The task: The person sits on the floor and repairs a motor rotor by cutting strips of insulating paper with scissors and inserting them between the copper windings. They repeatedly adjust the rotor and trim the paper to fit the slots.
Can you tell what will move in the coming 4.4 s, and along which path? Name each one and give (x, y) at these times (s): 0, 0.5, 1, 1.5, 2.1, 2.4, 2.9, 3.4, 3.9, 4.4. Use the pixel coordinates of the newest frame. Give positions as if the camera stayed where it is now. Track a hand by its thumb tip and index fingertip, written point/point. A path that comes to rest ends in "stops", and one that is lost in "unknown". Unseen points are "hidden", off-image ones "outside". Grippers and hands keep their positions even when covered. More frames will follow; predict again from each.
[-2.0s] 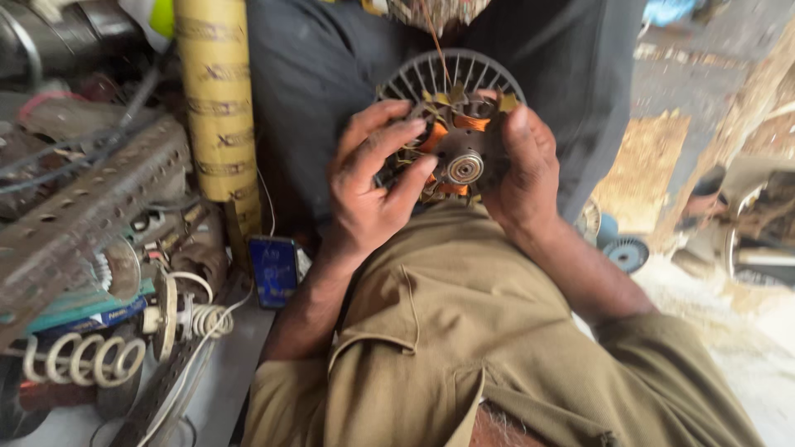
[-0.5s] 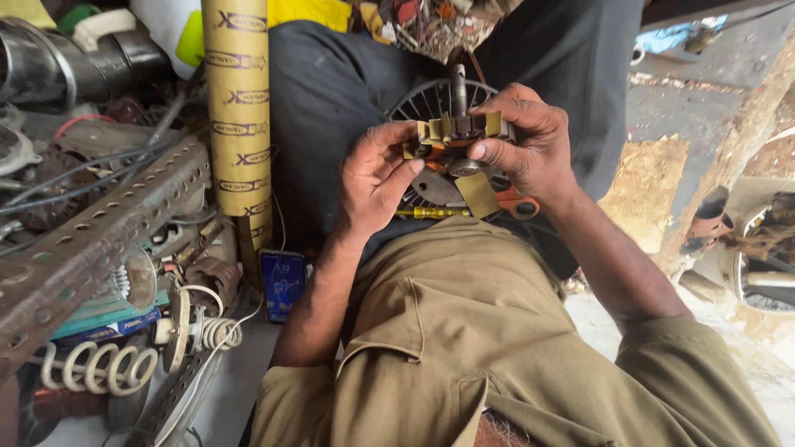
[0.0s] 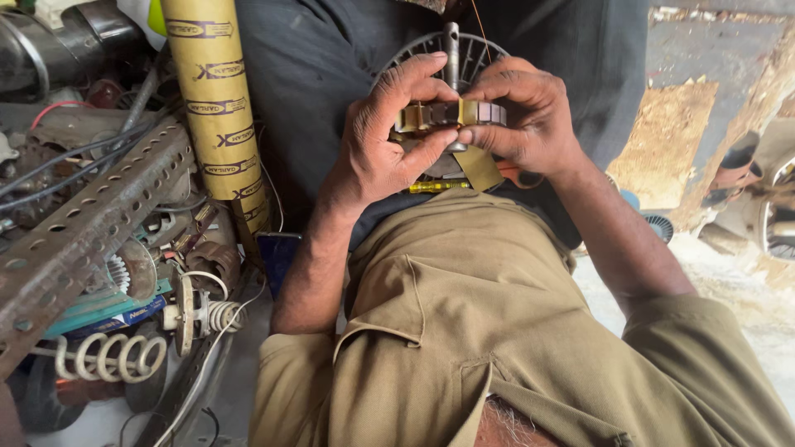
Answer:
motor rotor with shaft and copper windings: (452, 117) (472, 109) stops
orange-handled scissors: (514, 174) (514, 174) (509, 167) (504, 161) (476, 199) (458, 193) (460, 189) (461, 189) (465, 188) (462, 179)
small piece of yellow insulating paper: (478, 169) (478, 169) (478, 169) (405, 159) (430, 115) (434, 108) (442, 111) (454, 124) (456, 136) (447, 147)
left hand: (459, 133)/(438, 58) (469, 124)/(464, 104) (458, 197)/(463, 179) (416, 179)/(405, 153) (415, 139)/(404, 113) (420, 137)/(409, 111) (428, 140)/(420, 116) (439, 152)/(433, 127) (448, 167)/(448, 142) (446, 162)/(445, 128)
right hand: (461, 141)/(468, 105) (502, 120)/(488, 86) (504, 196)/(499, 175) (517, 197)/(497, 167) (491, 244)/(461, 181) (470, 234)/(448, 174) (468, 228)/(450, 167) (470, 232)/(458, 168) (472, 226)/(464, 166) (472, 218)/(460, 168)

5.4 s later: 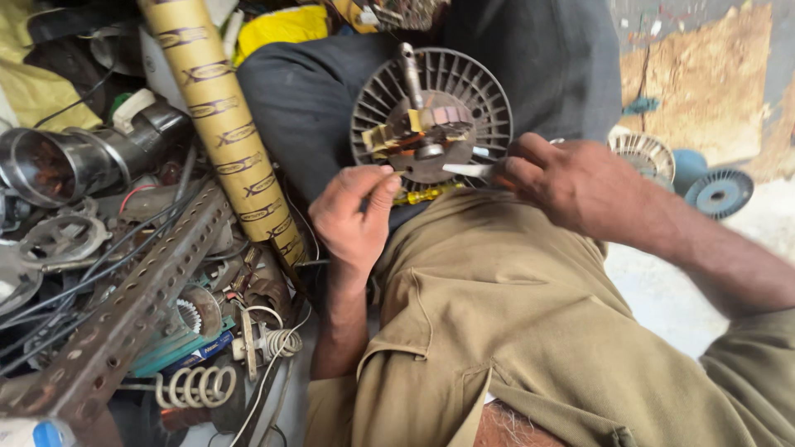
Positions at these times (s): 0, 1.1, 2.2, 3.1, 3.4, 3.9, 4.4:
motor rotor with shaft and copper windings: (420, 127) (420, 127) (420, 127) (415, 137) (415, 149) (417, 139) (417, 139)
orange-handled scissors: (482, 171) hidden hidden hidden hidden (487, 128) (487, 128)
small piece of yellow insulating paper: (393, 173) (440, 158) (436, 135) (419, 133) (410, 142) hidden hidden
narrow strip of yellow insulating paper: hidden hidden hidden hidden hidden (490, 141) (456, 159)
left hand: (400, 178)/(391, 170) (415, 166)/(407, 157) (426, 147)/(422, 122) (415, 155)/(363, 91) (412, 167)/(352, 102) (450, 173)/(452, 134) (432, 163)/(419, 148)
right hand: (511, 192)/(509, 169) (470, 155)/(474, 149) (441, 153)/(447, 107) (432, 153)/(427, 113) (429, 153)/(423, 121) (498, 97)/(484, 64) (482, 150)/(481, 133)

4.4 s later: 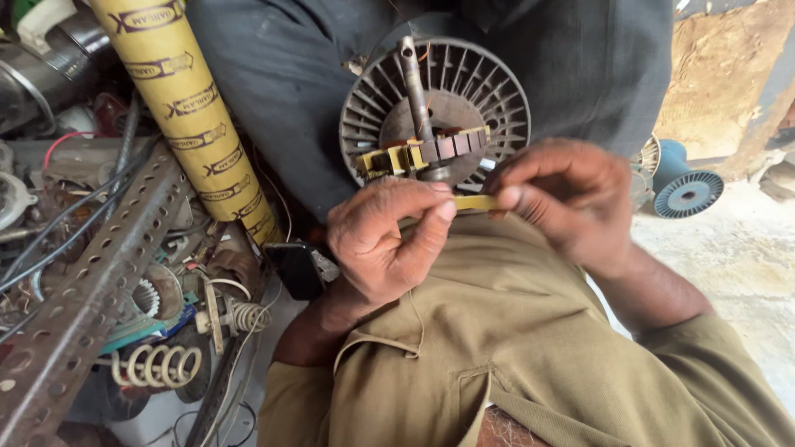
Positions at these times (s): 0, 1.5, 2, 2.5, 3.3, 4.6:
motor rotor with shaft and copper windings: (425, 151) (425, 151) (425, 151) (425, 151) (424, 177) (424, 163)
narrow strip of yellow insulating paper: (473, 202) (464, 164) (474, 169) (472, 156) (465, 173) (473, 156)
left hand: (445, 205)/(434, 191) (462, 176)/(450, 163) (462, 186)/(460, 162) (469, 167)/(459, 157) (446, 182)/(412, 115) (424, 178)/(360, 99)
right hand: (503, 190)/(504, 169) (485, 182)/(488, 164) (480, 196)/(490, 145) (473, 175)/(492, 138) (460, 172)/(459, 147) (461, 167)/(465, 136)

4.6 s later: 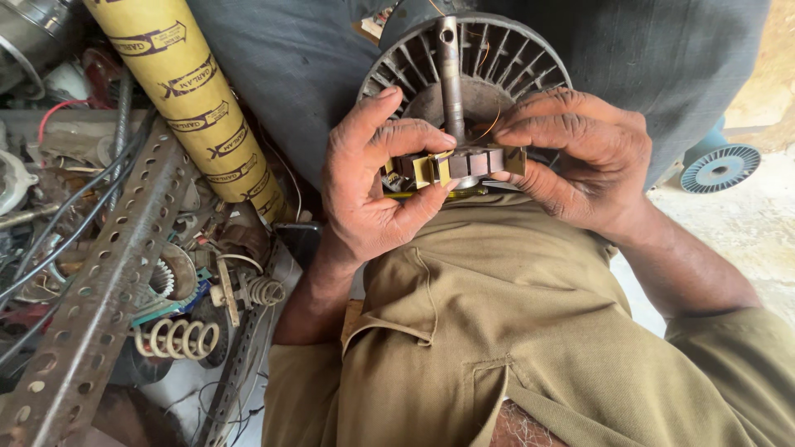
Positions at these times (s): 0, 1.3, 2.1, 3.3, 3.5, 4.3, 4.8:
motor rotor with shaft and copper windings: (456, 164) hidden (470, 192) (461, 196) (459, 196) (451, 151) (451, 151)
left hand: (455, 182)/(391, 94) (566, 192)/(545, 189) (438, 199)/(448, 162) (465, 200)/(422, 145) (460, 195)/(413, 134) (497, 248)/(496, 233) (479, 234)/(464, 235)
right hand: (498, 172)/(506, 137) (524, 183)/(524, 149) (504, 186)/(500, 168) (496, 208)/(511, 192) (486, 253)/(501, 241) (515, 222)/(515, 176) (521, 220)/(525, 220)

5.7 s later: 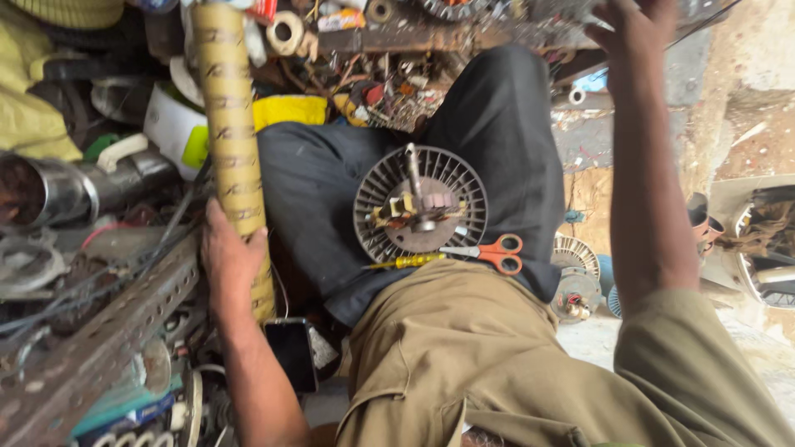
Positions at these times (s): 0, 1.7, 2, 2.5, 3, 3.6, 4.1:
orange-handled scissors: (487, 253) (491, 267) (387, 278) (342, 218) (370, 261) (388, 262) (372, 266)
roll of yellow printed insulating paper: (232, 143) (240, 214) (252, 214) (260, 198) (204, 236) (216, 231) (188, 217)
left hand: (263, 228)/(212, 199) (183, 203)/(189, 219) (191, 210)/(183, 195) (211, 195)/(199, 179) (202, 250)/(71, 232) (238, 249)/(180, 229) (241, 260)/(188, 231)
right hand: outside (485, 300)/(451, 261) (401, 316)/(349, 286) (338, 250)/(304, 234) (356, 311)/(314, 267) (377, 314)/(333, 272) (370, 311)/(325, 269)

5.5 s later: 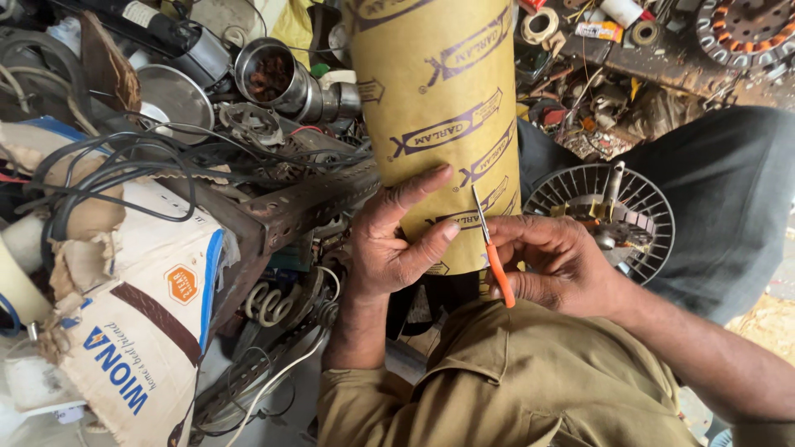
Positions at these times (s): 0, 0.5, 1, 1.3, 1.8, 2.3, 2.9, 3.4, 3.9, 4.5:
orange-handled scissors: (491, 251) (482, 232) (467, 212) (468, 244) (584, 312) (595, 144) (496, 186) (480, 174) (487, 171) (489, 164)
roll of yellow printed insulating paper: (441, 124) (453, 107) (458, 132) (454, 134) (474, 148) (475, 136) (517, 90) (488, 91) (482, 90) (487, 86)
left hand: (449, 224)/(442, 176) (434, 217)/(375, 99) (420, 195)/(416, 172) (424, 130)/(425, 103) (451, 129)/(449, 107) (437, 128)/(433, 121) (442, 136)/(428, 118) (445, 138)/(421, 115) (444, 138)/(421, 112) (448, 145)/(426, 116)
right hand: (506, 289)/(479, 230) (492, 271)/(470, 206) (464, 246)/(466, 187) (473, 293)/(461, 226) (585, 345)/(558, 283) (622, 193)/(591, 127) (517, 207)/(488, 180) (496, 199)/(472, 166) (500, 200)/(478, 164) (505, 191)/(483, 160)

